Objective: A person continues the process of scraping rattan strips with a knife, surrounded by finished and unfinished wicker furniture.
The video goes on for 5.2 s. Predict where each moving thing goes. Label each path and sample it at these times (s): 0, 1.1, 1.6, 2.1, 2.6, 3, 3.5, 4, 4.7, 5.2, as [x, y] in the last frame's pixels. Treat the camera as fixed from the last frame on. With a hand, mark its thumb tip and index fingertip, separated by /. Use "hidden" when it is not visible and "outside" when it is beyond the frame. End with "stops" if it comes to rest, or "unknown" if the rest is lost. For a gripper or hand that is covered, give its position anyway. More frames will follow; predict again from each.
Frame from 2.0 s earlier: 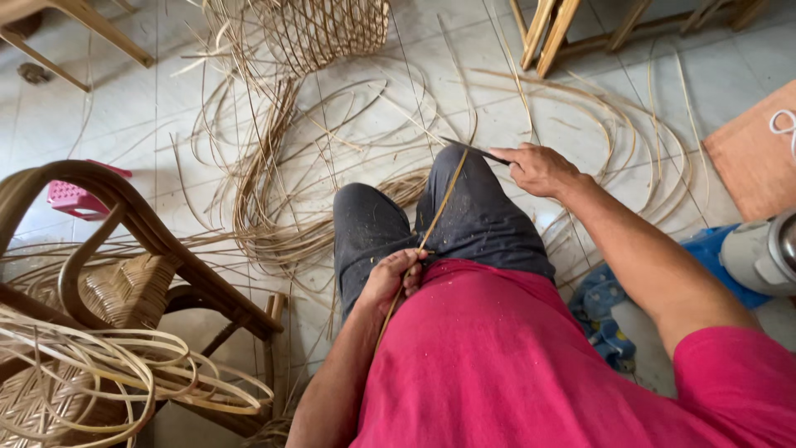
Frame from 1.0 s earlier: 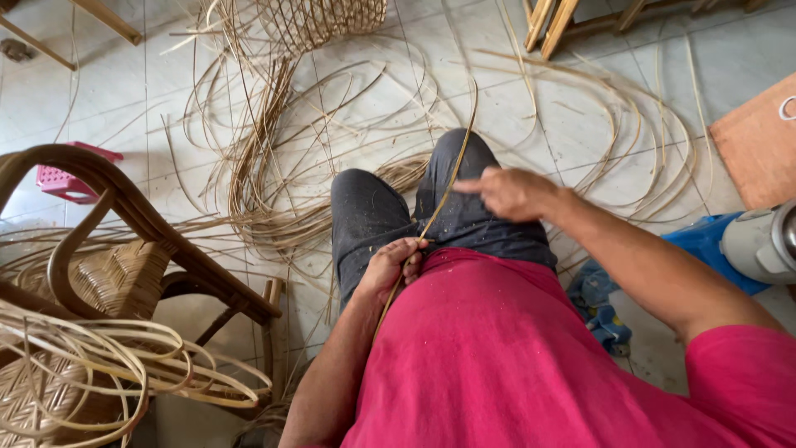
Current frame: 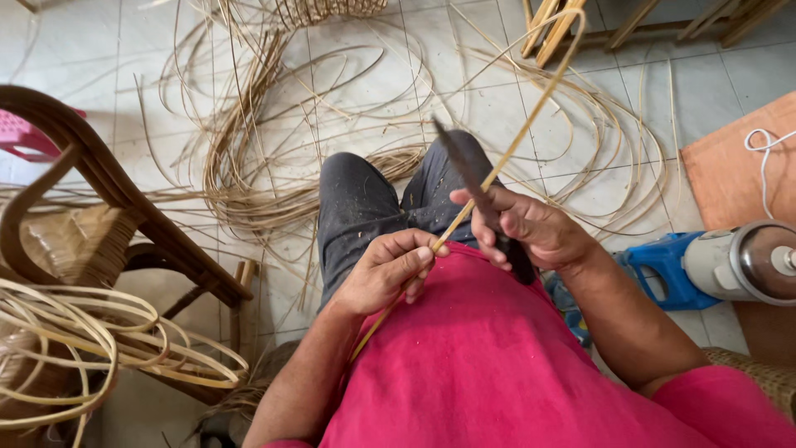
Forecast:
black-handled knife: [483, 199] [537, 160] [532, 111] [459, 206] [510, 197] [504, 164] [467, 199] [536, 119] [539, 116] [520, 178]
long thin rattan strip: [473, 205] [477, 191] [472, 171] [475, 185] [465, 192] [472, 198] [464, 187] [481, 120] [488, 132] [488, 159]
left hand: [429, 252]/[443, 253] [409, 268]/[423, 270] [408, 252]/[413, 238] [443, 215]/[456, 211] [422, 237]/[437, 238] [424, 246]/[437, 247] [442, 221]/[455, 209] [438, 176]/[451, 176] [437, 178]/[451, 162] [448, 194]/[465, 182]
right hand: [503, 216]/[461, 199] [526, 159]/[499, 127] [534, 120]/[512, 84] [478, 223]/[449, 190] [497, 187]/[471, 154] [519, 193]/[489, 145] [484, 216]/[457, 169] [528, 164]/[492, 114] [559, 152]/[516, 101] [518, 177]/[495, 115]

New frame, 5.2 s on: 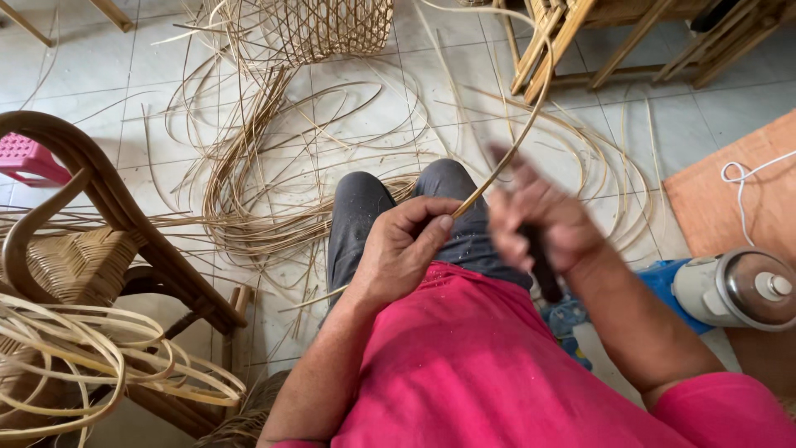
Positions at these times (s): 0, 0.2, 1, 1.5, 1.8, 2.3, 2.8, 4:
black-handled knife: [512, 205] [518, 170] [475, 251] [482, 184] [487, 213] [483, 190] [484, 210] [430, 244]
long thin rattan strip: [483, 188] [486, 198] [471, 215] [465, 223] [470, 224] [465, 221] [470, 222] [457, 220]
left hand: [446, 220]/[462, 209] [445, 231]/[459, 223] [444, 238]/[456, 231] [440, 248]/[454, 242] [439, 254]/[451, 250] [429, 255]/[441, 254] [433, 255]/[445, 250] [444, 244]/[452, 251]
right hand: [511, 205]/[489, 149] [523, 196]/[500, 153] [471, 244]/[446, 212] [492, 198]/[464, 182] [491, 213]/[467, 184] [494, 209]/[472, 179] [488, 213]/[467, 179] [442, 260]/[433, 220]

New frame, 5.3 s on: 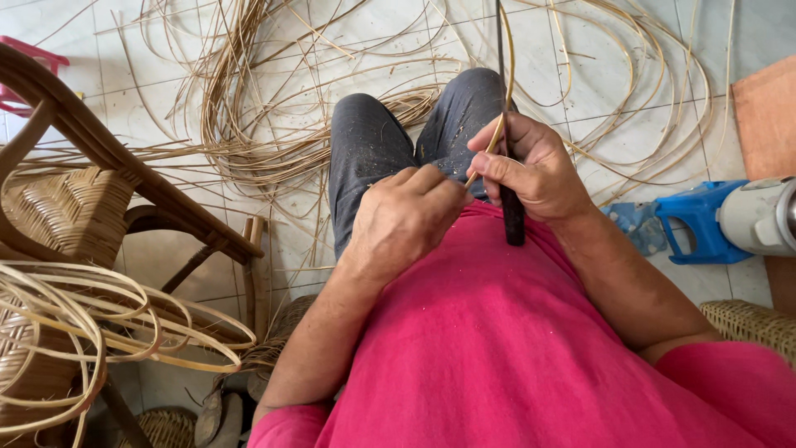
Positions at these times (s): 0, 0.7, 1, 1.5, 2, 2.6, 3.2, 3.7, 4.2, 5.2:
black-handled knife: [505, 124] [506, 138] [489, 194] [525, 121] [501, 202] [588, 97] [597, 95] [599, 84] [602, 78] [516, 117]
long thin rattan strip: [485, 156] [482, 163] [487, 166] [492, 156] [491, 160] [488, 136] [501, 131] [525, 140] [523, 132] [508, 96]
left hand: [467, 199]/[460, 197] [456, 196]/[467, 191] [446, 201]/[459, 203] [443, 198]/[458, 200] [455, 195]/[468, 187] [409, 190]/[425, 190] [411, 162]/[422, 154] [476, 182]/[491, 178] [475, 181]/[487, 177] [484, 128]/[486, 136]
right hand: [474, 157]/[474, 146] [507, 138]/[472, 120] [492, 205]/[451, 160] [538, 147]/[494, 94] [502, 198]/[457, 152] [596, 132]/[557, 64] [602, 135]/[569, 68] [564, 103]/[560, 91] [557, 93]/[552, 107] [492, 158]/[499, 168]

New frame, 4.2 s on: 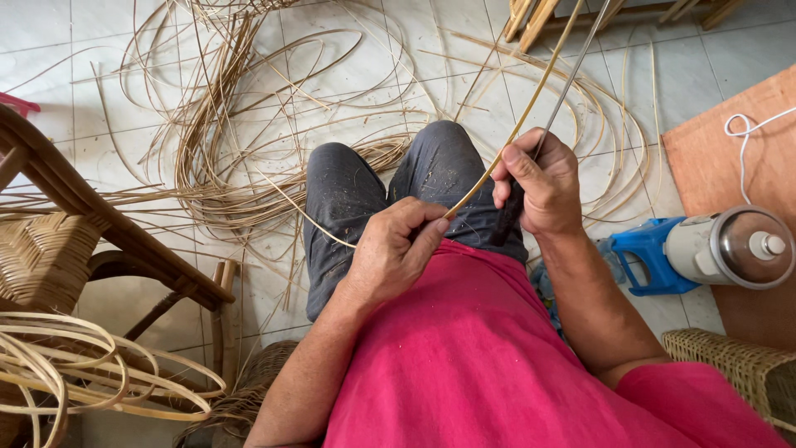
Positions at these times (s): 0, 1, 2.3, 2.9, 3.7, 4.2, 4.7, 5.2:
black-handled knife: [545, 134] [477, 166] [546, 154] [542, 166] [528, 168] [521, 169] [508, 167] [485, 199]
long thin rattan strip: [483, 179] [467, 149] [482, 193] [494, 189] [485, 194] [479, 193] [460, 189] [464, 196]
left hand: [443, 222]/[453, 218] [448, 176]/[450, 183] [452, 229]/[454, 234] [480, 209]/[472, 218] [471, 218]/[472, 231] [446, 190]/[441, 192] [413, 235]/[425, 231] [427, 232]/[434, 224]
right hand: [509, 146]/[507, 157] [458, 202]/[464, 210] [502, 163]/[484, 153] [498, 175]/[485, 167] [484, 188]/[472, 182] [475, 195]/[467, 186] [524, 143]/[467, 144] [483, 194]/[461, 157]

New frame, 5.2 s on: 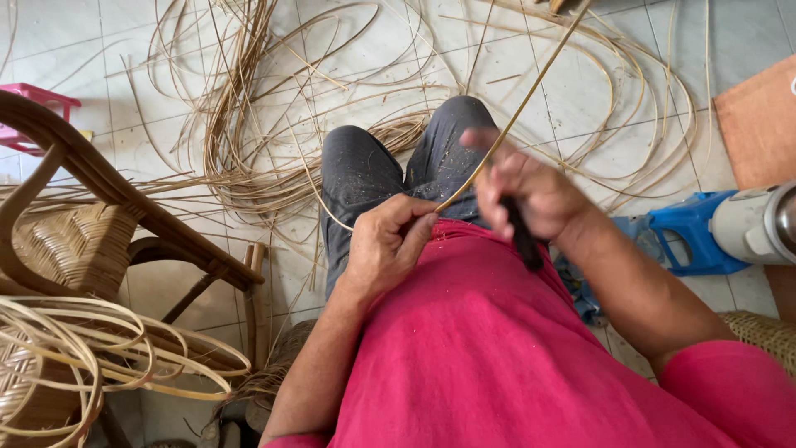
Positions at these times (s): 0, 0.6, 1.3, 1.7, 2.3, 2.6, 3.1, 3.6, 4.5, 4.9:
black-handled knife: [495, 180] [506, 176] [563, 117] [555, 118] [512, 182] [477, 192] [468, 184] [462, 182] [528, 172] [511, 184]
long thin rattan strip: [473, 178] [474, 174] [463, 155] [464, 161] [495, 166] [490, 167] [488, 159] [486, 157] [482, 167] [482, 175]
left hand: [435, 216]/[442, 208] [423, 225]/[432, 222] [362, 203]/[365, 216] [374, 221]/[377, 219] [461, 205]/[471, 199] [459, 209]/[476, 203] [475, 190]/[476, 195] [458, 194]/[453, 200] [436, 211]/[450, 207] [440, 215]/[455, 211]
right hand: [492, 175]/[468, 136] [509, 172]/[481, 136] [574, 133]/[545, 85] [562, 139]/[542, 89] [509, 181]/[491, 151] [489, 210]/[473, 178] [479, 204]/[470, 164] [467, 201]/[456, 174] [521, 165]/[500, 118] [507, 182]/[474, 153]

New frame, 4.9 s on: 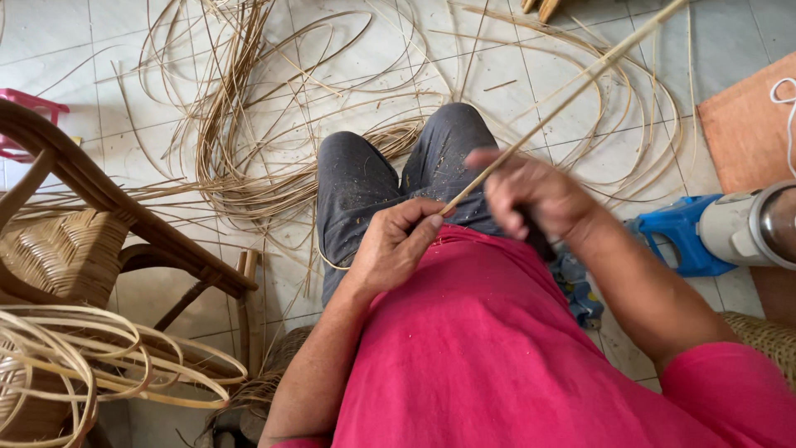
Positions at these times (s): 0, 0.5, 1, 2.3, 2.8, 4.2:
black-handled knife: [510, 187] [584, 109] [592, 121] [472, 216] [521, 163] [526, 146]
long thin rattan strip: [481, 178] [490, 182] [514, 182] [483, 185] [486, 176] [491, 177]
left hand: [439, 217]/[454, 214] [447, 227]/[458, 230] [485, 209]/[463, 218] [459, 215]/[465, 216] [459, 214]/[462, 206] [464, 215]/[476, 198]
right hand: [506, 184]/[473, 156] [544, 118]/[555, 110] [555, 126]/[562, 110] [485, 228]/[456, 193] [523, 160]/[500, 128] [498, 187]/[485, 157]

